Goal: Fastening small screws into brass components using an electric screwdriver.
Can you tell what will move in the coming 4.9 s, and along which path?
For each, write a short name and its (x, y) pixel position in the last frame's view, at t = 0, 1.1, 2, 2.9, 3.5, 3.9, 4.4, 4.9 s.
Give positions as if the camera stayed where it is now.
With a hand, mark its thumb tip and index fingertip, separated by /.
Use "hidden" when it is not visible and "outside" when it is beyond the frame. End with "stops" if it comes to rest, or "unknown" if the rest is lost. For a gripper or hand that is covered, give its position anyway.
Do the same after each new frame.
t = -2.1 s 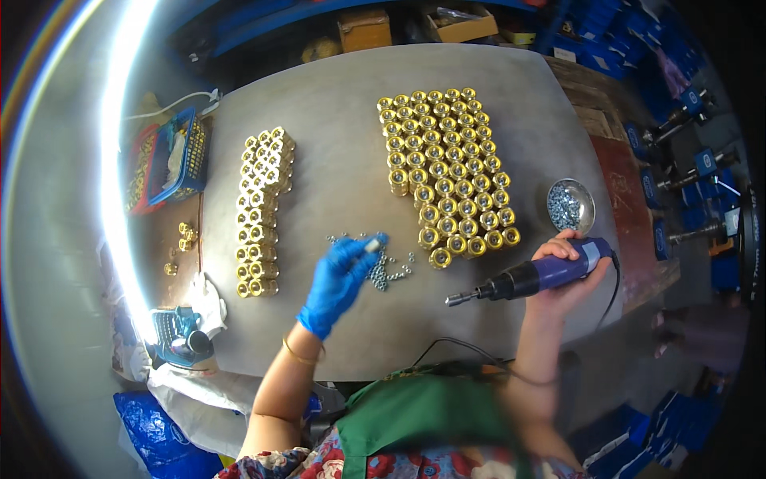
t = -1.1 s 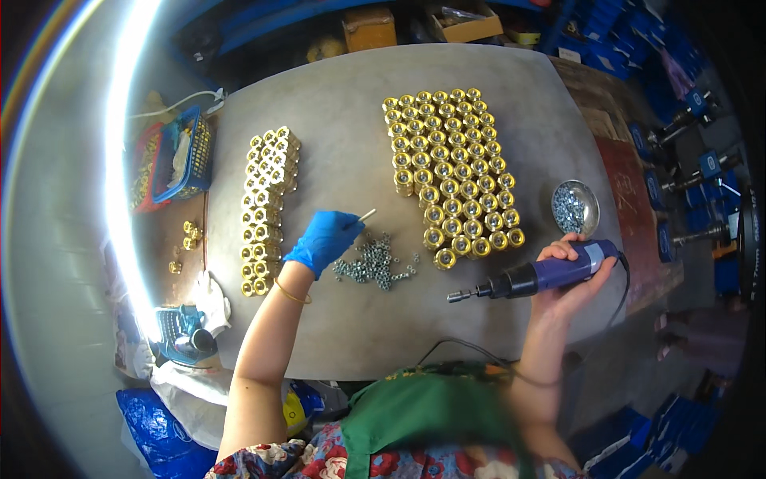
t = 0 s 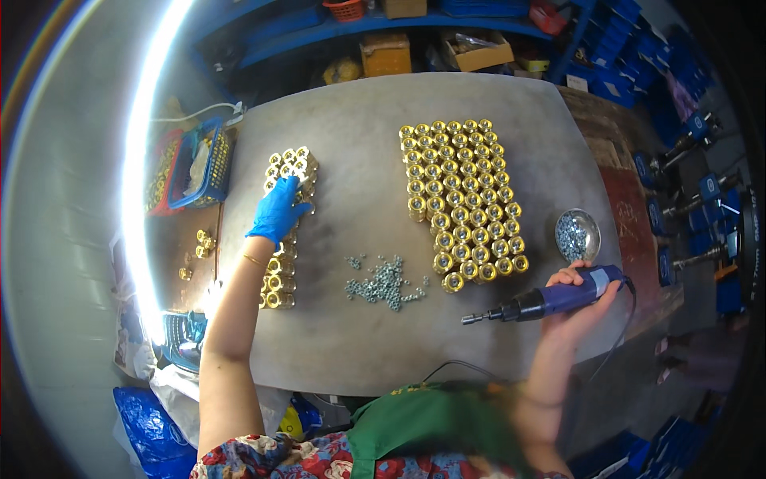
purple electric screwdriver: (553, 299) (572, 302) (558, 291) (585, 306) (567, 300) (557, 299) (540, 292) (551, 295)
metal T-handle wrench: hidden (395, 297) (385, 286) (386, 256) (428, 298) (442, 306) (446, 290) (382, 238)
brass fitting: (299, 194) (448, 314) (440, 303) (419, 223) stops
left hand: (307, 207)/(299, 183) (427, 300)/(431, 304) (418, 282)/(406, 261) (396, 261)/(394, 251) (438, 304)/(446, 299) (454, 317)/(470, 304) (454, 314)/(469, 293) (385, 248)/(387, 238)
right hand: (618, 279)/(591, 262) (646, 299)/(620, 270) (630, 284)/(603, 259) (651, 303)/(631, 275) (635, 294)/(610, 268) (624, 289)/(597, 266) (602, 276)/(575, 259) (612, 284)/(588, 266)

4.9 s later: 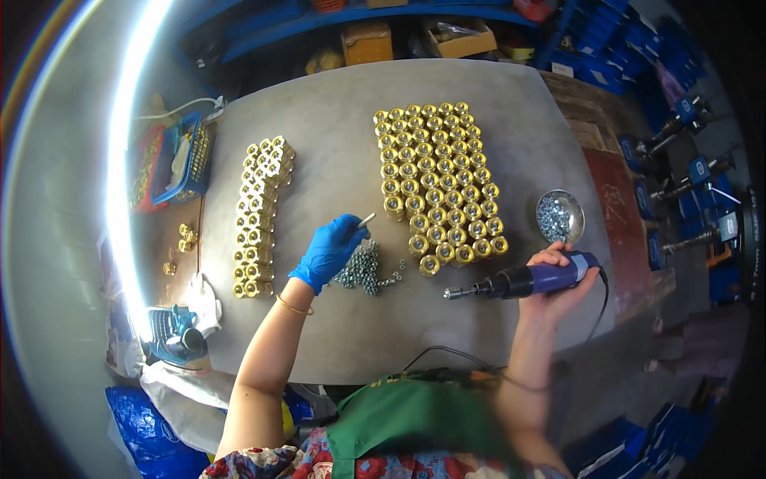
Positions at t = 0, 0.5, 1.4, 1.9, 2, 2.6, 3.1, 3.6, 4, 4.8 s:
purple electric screwdriver: (534, 279) (534, 282) (527, 279) (528, 277) (527, 277) (524, 275) (527, 278) (549, 284) (544, 285) (528, 283)
metal T-handle wrench: (360, 224) (376, 229) (339, 207) (291, 169) (271, 157) (286, 178) (302, 200) (338, 259) (337, 212) (329, 210)
brass fitting: hidden hidden hidden hidden hidden (279, 168) (326, 214) (391, 272) (336, 224) (340, 223)
left hand: (363, 233)/(365, 224) (376, 238)/(373, 233) (343, 214)/(340, 217) (298, 180)/(294, 180) (279, 163)/(274, 164) (291, 179)/(279, 164) (323, 214)/(317, 206) (372, 265)/(374, 258) (347, 227)/(333, 212) (408, 285)/(408, 279)
right hand: (598, 267)/(572, 248) (596, 268)/(569, 252) (586, 259)/(559, 247) (585, 253)/(557, 243) (586, 254)/(559, 242) (586, 250)/(558, 241) (597, 256)/(566, 238) (624, 270)/(596, 245) (619, 269)/(588, 248) (602, 262)/(571, 244)

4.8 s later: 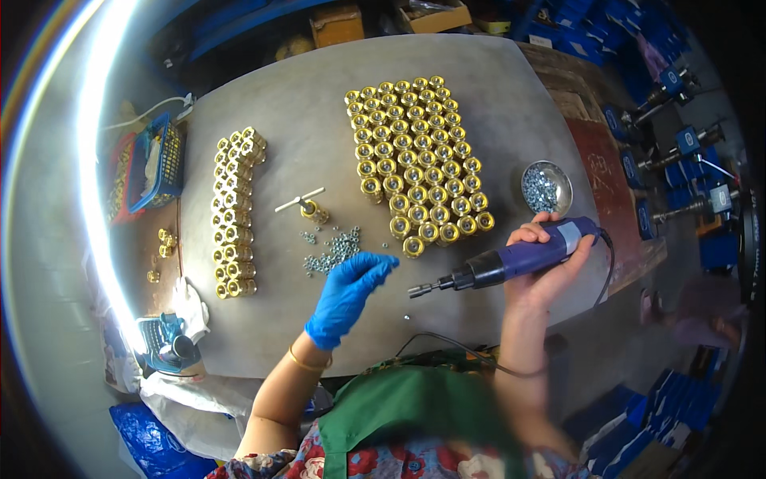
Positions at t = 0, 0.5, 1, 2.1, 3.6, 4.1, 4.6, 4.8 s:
purple electric screwdriver: (515, 260) (513, 256) (509, 254) (519, 253) (527, 259) (558, 269) (550, 266) (540, 267)
metal T-handle wrench: (300, 200) (300, 200) (300, 200) (304, 232) (341, 282) (359, 263) (370, 250) (369, 246)
brass fitting: (314, 213) (314, 213) (314, 213) (356, 244) (401, 285) (369, 191) (369, 208) (369, 208)
left hand: (389, 271)/(389, 264) (396, 287)/(407, 285) (400, 286)/(418, 277) (341, 234)/(345, 230) (369, 266)/(367, 261) (375, 218)/(349, 160) (379, 250)/(372, 240) (376, 252)/(373, 243)
right hand: (592, 234)/(558, 217) (590, 236)/(555, 214) (584, 233)/(549, 215) (596, 236)/(563, 213) (605, 248)/(572, 224) (637, 265)/(610, 233) (630, 257)/(600, 229) (621, 254)/(589, 226)

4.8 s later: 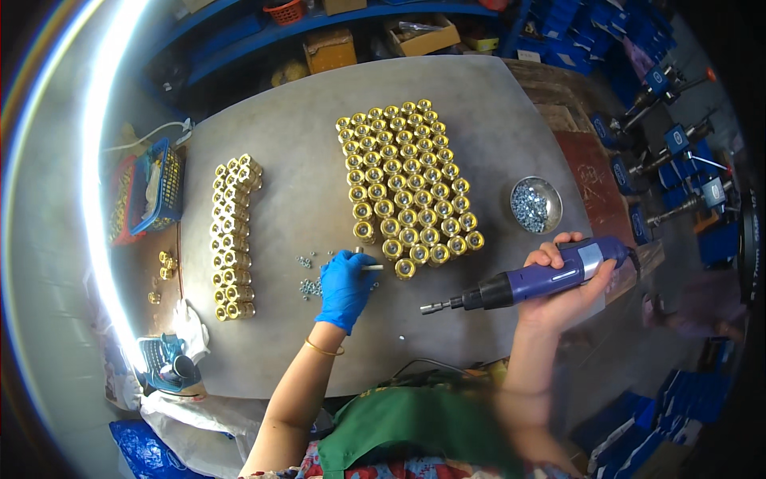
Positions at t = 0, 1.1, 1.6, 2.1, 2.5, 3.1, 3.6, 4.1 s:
purple electric screwdriver: (533, 281) (509, 265) (511, 269) (513, 271) stops
metal T-handle wrench: (366, 268) (310, 265) (336, 242) (345, 235) (330, 235) (324, 259) (357, 278) (333, 241)
pile of small silver screws: (314, 286) (314, 286) (314, 286) (314, 286) (314, 286) (314, 286) (302, 278) (335, 297)
left hand: (373, 274)/(371, 265) (325, 272)/(327, 254) (341, 251)/(345, 247) (351, 244)/(353, 242) (337, 243)/(341, 240) (329, 263)/(326, 257) (358, 279)/(353, 272) (337, 243)/(330, 239)
right hand: (614, 262)/(579, 238) (569, 238)/(537, 226) (576, 242)/(544, 230) (578, 245)/(548, 232) stops

